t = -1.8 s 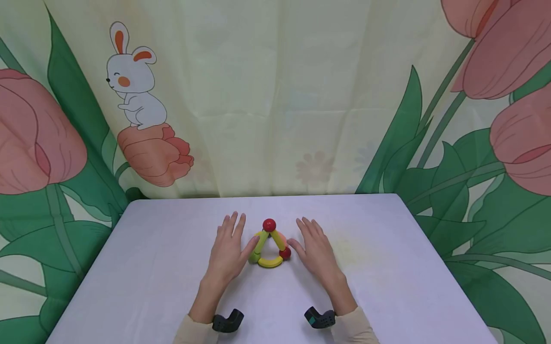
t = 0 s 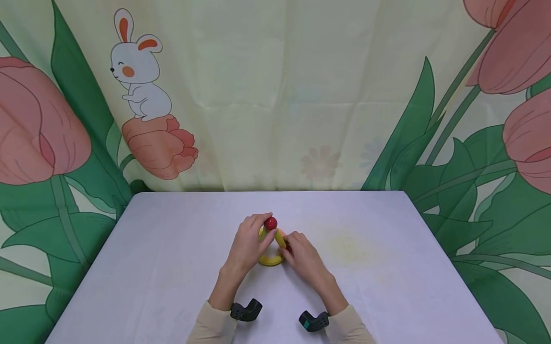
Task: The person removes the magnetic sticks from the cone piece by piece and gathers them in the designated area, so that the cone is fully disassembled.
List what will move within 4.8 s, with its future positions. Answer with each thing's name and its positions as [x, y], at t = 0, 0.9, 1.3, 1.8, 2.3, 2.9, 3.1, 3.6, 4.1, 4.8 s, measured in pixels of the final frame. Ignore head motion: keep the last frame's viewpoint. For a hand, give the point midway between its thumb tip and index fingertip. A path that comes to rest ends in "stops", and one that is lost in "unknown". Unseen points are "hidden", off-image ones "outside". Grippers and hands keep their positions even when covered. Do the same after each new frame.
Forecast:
red magnetic ball: [270, 223] [270, 226] [269, 227] [266, 228] [266, 229] [266, 230] [264, 229] [257, 225] [246, 222] [231, 221]
left hand: [277, 225] [278, 227] [277, 229] [273, 229] [274, 230] [274, 231] [274, 231] [270, 226] [259, 219] [237, 219]

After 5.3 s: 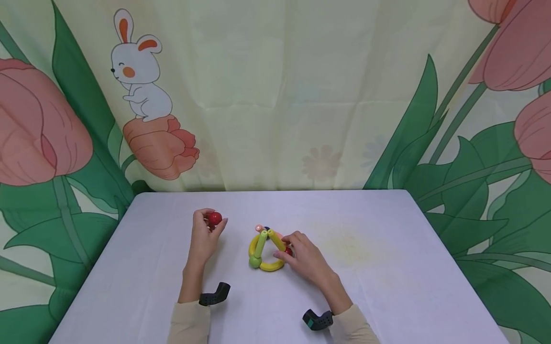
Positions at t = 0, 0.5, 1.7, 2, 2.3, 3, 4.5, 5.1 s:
red magnetic ball: [215, 219] [200, 223] [199, 230] stops
left hand: [221, 218] [203, 222] [202, 230] [202, 230] [202, 228] [209, 218] [269, 234] [272, 234]

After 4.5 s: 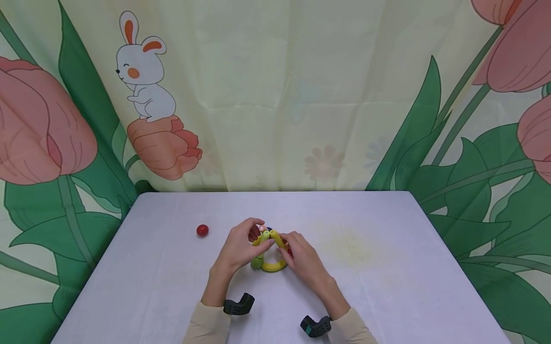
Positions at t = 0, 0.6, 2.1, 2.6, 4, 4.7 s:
straight yellow magnetic stick: [278, 240] [279, 241] [289, 239] [299, 245] [305, 270] [305, 273]
straight light green magnetic stick: [263, 243] [264, 242] [262, 243] [252, 250] [240, 270] [247, 263]
left hand: [271, 234] [274, 235] [269, 240] [257, 251] [239, 274] [258, 256]
right hand: [281, 245] [280, 243] [290, 240] [300, 248] [309, 274] [293, 244]

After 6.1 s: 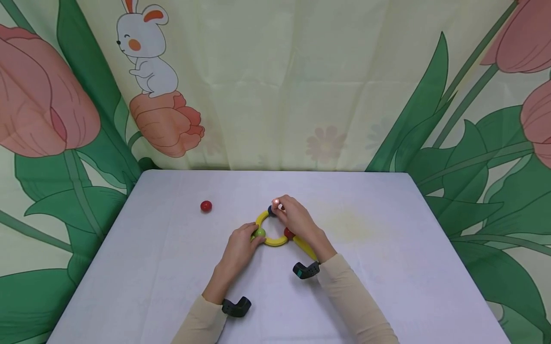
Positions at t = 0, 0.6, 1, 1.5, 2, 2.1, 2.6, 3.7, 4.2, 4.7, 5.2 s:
straight yellow magnetic stick: [305, 248] [305, 248] [305, 248] [305, 248] [305, 248] [305, 248] [305, 248] [307, 239] [307, 233] stops
straight light green magnetic stick: hidden hidden hidden hidden hidden hidden hidden [253, 245] [253, 271] stops
straight pink magnetic stick: [275, 204] [275, 202] [274, 215] [274, 226] [273, 228] [273, 228] [274, 228] [273, 231] [272, 233] stops
left hand: [265, 234] [265, 234] [265, 234] [264, 235] [264, 235] [264, 235] [265, 235] [267, 242] [270, 248] [281, 230] [295, 230]
right hand: [276, 209] [276, 209] [275, 216] [276, 220] [277, 220] [277, 220] [285, 222] [299, 236] [298, 232] stops

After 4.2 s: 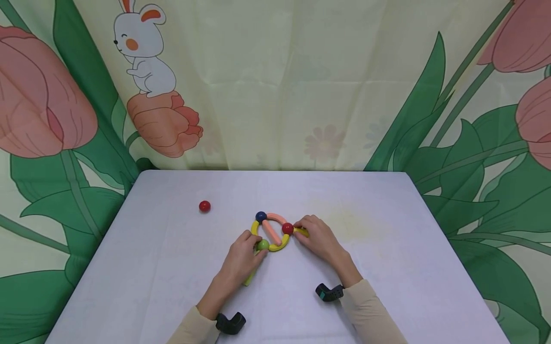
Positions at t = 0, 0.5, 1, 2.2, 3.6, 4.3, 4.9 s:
straight yellow magnetic stick: [306, 232] [306, 233] [306, 233] [310, 234] [320, 188] stops
straight light green magnetic stick: [252, 270] [281, 279] stops
left hand: [268, 248] [280, 229] [294, 230] [293, 229] [293, 229] [293, 229] [273, 223]
right hand: [297, 232] [296, 231] [297, 231] [314, 235] [325, 187] [326, 184] [314, 198]

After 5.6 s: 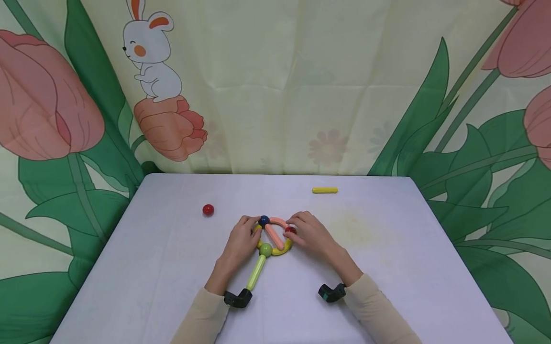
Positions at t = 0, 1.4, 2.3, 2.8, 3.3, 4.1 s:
straight pink magnetic stick: [274, 236] [278, 237] [278, 235] [278, 234] [285, 228] [299, 216]
right hand: [288, 232] [276, 239] [274, 235] [276, 234] [283, 229] [299, 220]

